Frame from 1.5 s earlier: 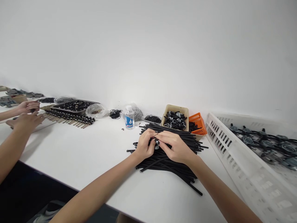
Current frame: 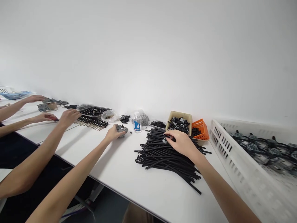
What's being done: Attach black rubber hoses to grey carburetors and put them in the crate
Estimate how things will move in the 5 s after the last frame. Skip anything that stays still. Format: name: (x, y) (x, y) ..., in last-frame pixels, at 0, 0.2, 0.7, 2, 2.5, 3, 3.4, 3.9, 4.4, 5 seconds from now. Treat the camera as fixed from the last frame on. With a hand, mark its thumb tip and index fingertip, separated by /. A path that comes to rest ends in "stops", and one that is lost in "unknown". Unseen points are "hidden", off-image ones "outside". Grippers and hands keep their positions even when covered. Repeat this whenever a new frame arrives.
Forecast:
grey metal carburetor: (122, 130) (123, 132) (125, 137) (164, 150) (162, 152) stops
metal cap with black rubber elbow: (166, 140) (166, 139) (165, 141) (170, 131) (166, 133) (167, 133) (168, 131) (167, 132) stops
left hand: (126, 131)/(118, 125) (126, 135)/(121, 126) (129, 139)/(120, 129) (161, 142)/(169, 135) stops
right hand: (168, 137)/(164, 135) (168, 137)/(163, 134) (167, 139)/(162, 136) (170, 130)/(167, 127) (167, 136)/(164, 129) (166, 136)/(161, 127) (168, 135)/(164, 125) (166, 136)/(162, 127) (166, 136)/(162, 127) (166, 135)/(161, 130)

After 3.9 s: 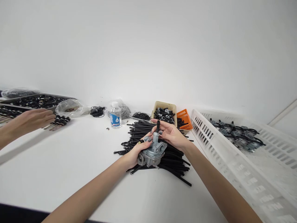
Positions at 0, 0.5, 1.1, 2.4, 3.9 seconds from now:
right hand: (158, 133)/(150, 121) (158, 133)/(150, 121) (157, 132)/(150, 125) (159, 132)/(155, 127) (159, 135)/(151, 132)

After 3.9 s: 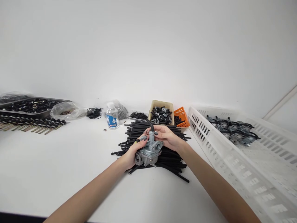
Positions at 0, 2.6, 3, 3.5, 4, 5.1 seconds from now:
right hand: (154, 134)/(147, 132) (148, 137)/(144, 134) (151, 137)/(146, 131) (150, 135)/(153, 132) (149, 133)/(146, 134) (147, 134)/(143, 132)

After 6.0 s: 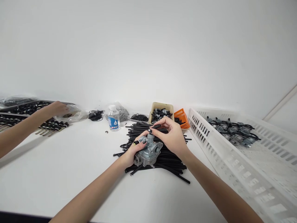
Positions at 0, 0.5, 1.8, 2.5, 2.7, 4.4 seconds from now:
grey metal carburetor: (148, 154) (145, 160) (119, 126) (126, 129) (129, 130) (133, 133)
metal cap with black rubber elbow: (152, 129) (152, 132) (108, 113) (118, 110) (122, 110) (127, 113)
black rubber hose: hidden hidden (168, 145) (178, 126) (165, 116) (168, 128)
left hand: (146, 142)/(153, 133) (141, 140)/(158, 150) (112, 120)/(119, 117) (122, 121)/(128, 119) (125, 123)/(131, 120) (129, 125)/(133, 124)
right hand: (151, 129)/(154, 126) (150, 136)/(148, 133) (152, 143)/(150, 142) (171, 114)/(168, 108) (163, 117)/(160, 119) (145, 133)/(146, 133)

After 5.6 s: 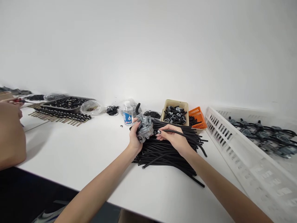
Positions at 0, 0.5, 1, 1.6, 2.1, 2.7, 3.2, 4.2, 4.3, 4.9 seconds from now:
grey metal carburetor: (144, 128) (145, 129) (147, 130) (149, 134) (149, 136) (150, 140) (152, 137) (155, 142) (156, 142) (161, 140)
metal cap with black rubber elbow: (138, 109) (138, 110) (142, 111) (147, 113) (148, 113) (153, 118) (156, 116) hidden hidden (165, 126)
black rubber hose: (183, 134) (189, 152) (189, 154) (165, 126) (165, 124) (160, 141) (154, 137) (139, 131) (138, 131) (144, 136)
left hand: (140, 121)/(140, 120) (142, 124)/(142, 121) (143, 124)/(142, 121) (145, 123)/(151, 122) (145, 124)/(152, 125) (147, 126)/(152, 130) (137, 119)/(161, 129) (148, 127)/(154, 128) (151, 130)/(156, 128) (154, 142)/(160, 128)
right hand: (158, 132)/(159, 132) (159, 133)/(164, 144) (159, 133)/(164, 145) (154, 136)/(162, 136) (151, 140)/(162, 136) (151, 148)/(158, 133) (154, 143)/(155, 123) (157, 157)/(148, 131) (159, 156)/(149, 131) (162, 151)/(154, 128)

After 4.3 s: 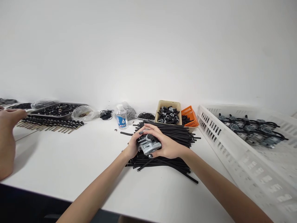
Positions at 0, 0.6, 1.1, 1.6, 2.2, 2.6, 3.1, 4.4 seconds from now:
grey metal carburetor: (148, 144) (153, 141) (157, 141) (154, 140) (138, 127) (139, 127) (140, 128) (140, 133)
metal cap with black rubber elbow: hidden (156, 127) (166, 125) (160, 126) (140, 111) (142, 112) (143, 111) (141, 113)
black rubber hose: (130, 134) (136, 138) (152, 144) (153, 153) (149, 125) (151, 126) (151, 128) (140, 139)
left hand: (143, 132)/(148, 130) (146, 144)/(152, 129) (126, 132)/(157, 134) (156, 145)/(157, 135) (145, 127)/(134, 117) (146, 129)/(136, 118) (146, 129)/(137, 118) (131, 121)/(146, 124)
right hand: (152, 157)/(141, 133) (154, 153)/(146, 130) (164, 154)/(156, 133) (157, 153)/(149, 131) (149, 136)/(151, 133) (155, 135)/(151, 136) (153, 136)/(151, 136) (148, 136)/(144, 122)

